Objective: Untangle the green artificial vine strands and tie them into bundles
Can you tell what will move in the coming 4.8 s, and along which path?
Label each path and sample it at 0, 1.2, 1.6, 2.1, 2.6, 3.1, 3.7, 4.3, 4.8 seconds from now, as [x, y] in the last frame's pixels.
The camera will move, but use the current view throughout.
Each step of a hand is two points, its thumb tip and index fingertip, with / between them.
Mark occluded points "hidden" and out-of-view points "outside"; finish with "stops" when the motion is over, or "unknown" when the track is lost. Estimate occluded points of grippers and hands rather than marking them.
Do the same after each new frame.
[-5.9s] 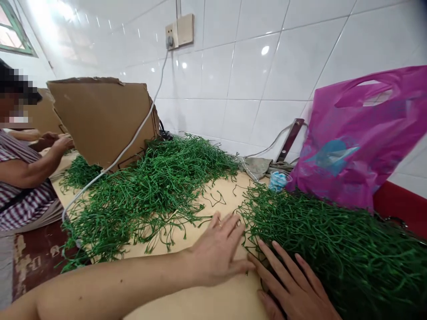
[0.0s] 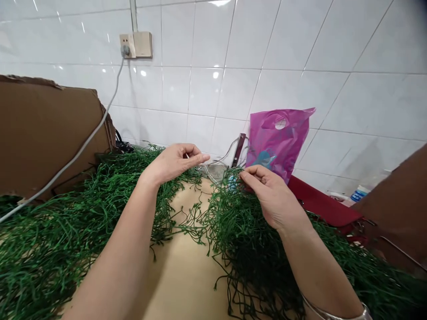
tangled bunch of green artificial vine strands: [223, 191] [165, 115] [213, 167] [220, 178] [215, 207] [208, 214] [210, 214] [207, 217] [204, 218]
left hand: [213, 158]/[203, 167] [169, 120]/[166, 121] [215, 161]/[213, 164] [205, 182]/[203, 179] [233, 191]/[234, 184] [226, 183]/[220, 187] [223, 190]/[221, 195] [228, 187]/[223, 191] [232, 190]/[222, 194]
right hand: [239, 172]/[241, 178] [168, 260]/[168, 264] [235, 186]/[236, 192] [241, 177]/[240, 180] [232, 180]/[234, 178] [238, 176]/[236, 179] [243, 182]/[237, 184] [233, 186]/[225, 180] [261, 182]/[254, 185]

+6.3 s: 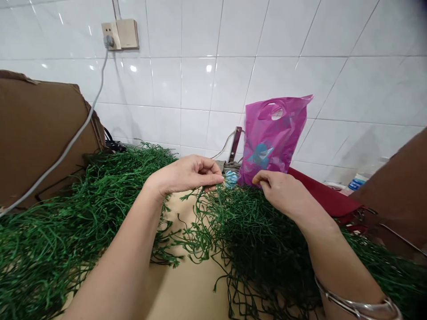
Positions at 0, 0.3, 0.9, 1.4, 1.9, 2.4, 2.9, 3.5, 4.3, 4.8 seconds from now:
tangled bunch of green artificial vine strands: [206, 215] [206, 213] [209, 211] [211, 210] [211, 212] [212, 213] [215, 212] [209, 210] [216, 201] [222, 181]
left hand: [227, 181]/[219, 187] [227, 181]/[219, 186] [230, 178]/[224, 183] [232, 174]/[225, 177] [230, 178]/[228, 182] [231, 181]/[228, 184] [237, 175]/[234, 175] [239, 165]/[230, 169] [228, 152]/[221, 160] [224, 151]/[218, 156]
right hand: [258, 177]/[249, 181] [223, 181]/[217, 183] [261, 185]/[260, 187] [224, 178]/[224, 184] [221, 184]/[221, 185] [232, 181]/[229, 181] [230, 180]/[230, 182] [262, 178]/[258, 178] [227, 175]/[225, 184] [269, 187]/[268, 188]

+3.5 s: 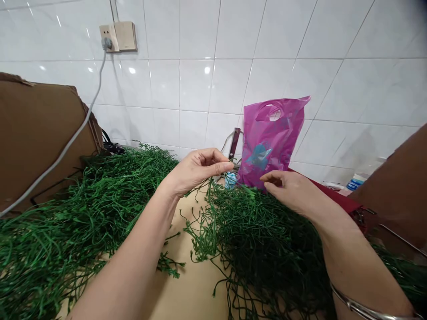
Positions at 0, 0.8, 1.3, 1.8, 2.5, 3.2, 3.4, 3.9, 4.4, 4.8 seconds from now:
tangled bunch of green artificial vine strands: [208, 213] [215, 204] [221, 184] [225, 191] [230, 189] [229, 178] [238, 178] [239, 177] [234, 206] [237, 226]
left hand: [237, 167]/[228, 171] [227, 154]/[220, 163] [223, 153]/[216, 158] [240, 154]/[237, 160] [245, 180]/[230, 182] [238, 157]/[238, 167] [251, 165]/[239, 166] [237, 169]/[241, 171] [235, 193]/[231, 204] [233, 212]/[225, 229]
right hand: [261, 180]/[257, 179] [226, 177]/[224, 187] [269, 189]/[267, 189] [232, 181]/[229, 185] [243, 169]/[239, 167] [247, 162]/[237, 151] [244, 168]/[238, 164] [249, 169]/[243, 163] [247, 195]/[242, 196] [258, 189]/[251, 193]

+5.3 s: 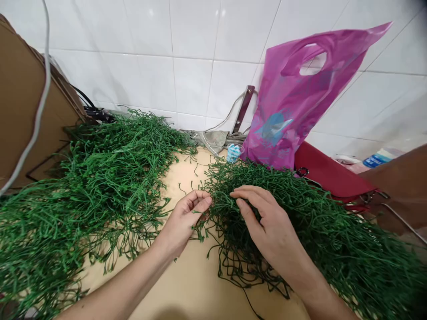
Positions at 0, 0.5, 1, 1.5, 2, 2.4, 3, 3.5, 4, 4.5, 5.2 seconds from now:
tangled bunch of green artificial vine strands: [208, 213] [222, 221] [222, 230] [214, 232] [195, 212] [210, 215] [221, 216] [211, 208] [211, 209] [214, 214] [221, 217]
left hand: [216, 198]/[211, 202] [225, 211]/[220, 217] [226, 208]/[221, 219] [225, 219]/[220, 228] [207, 191]/[204, 195] [209, 194]/[210, 197] [218, 217]/[218, 208] [214, 196]/[209, 202] [214, 198]/[208, 203] [219, 206]/[216, 207] [221, 218]/[219, 219]
right hand: [241, 197]/[230, 195] [226, 216]/[221, 214] [233, 214]/[227, 215] [232, 226]/[237, 237] [255, 194]/[245, 194] [281, 193]/[270, 183] [226, 209]/[223, 209] [237, 198]/[236, 206] [247, 199]/[237, 199] [231, 209]/[226, 213] [230, 214]/[228, 222]

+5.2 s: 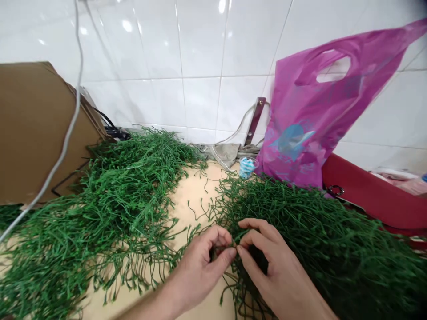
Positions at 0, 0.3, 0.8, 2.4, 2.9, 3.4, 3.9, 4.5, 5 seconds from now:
tangled bunch of green artificial vine strands: [232, 249] [231, 249] [230, 247] [241, 253] [223, 236] [227, 243] [223, 252] [226, 252] [221, 248]
left hand: [233, 250]/[230, 251] [240, 253]/[228, 254] [236, 253]/[227, 259] [241, 259]/[233, 265] [231, 237]/[225, 240] [237, 247]/[224, 245] [229, 237]/[225, 239] [232, 240]/[226, 242] [226, 230]/[223, 236]
right hand: [244, 245]/[241, 256] [242, 244]/[238, 255] [247, 250]/[233, 252] [308, 245]/[287, 245] [258, 248]/[240, 242] [238, 247]/[233, 251] [253, 257]/[250, 267] [238, 247]/[232, 260] [268, 255]/[266, 268]

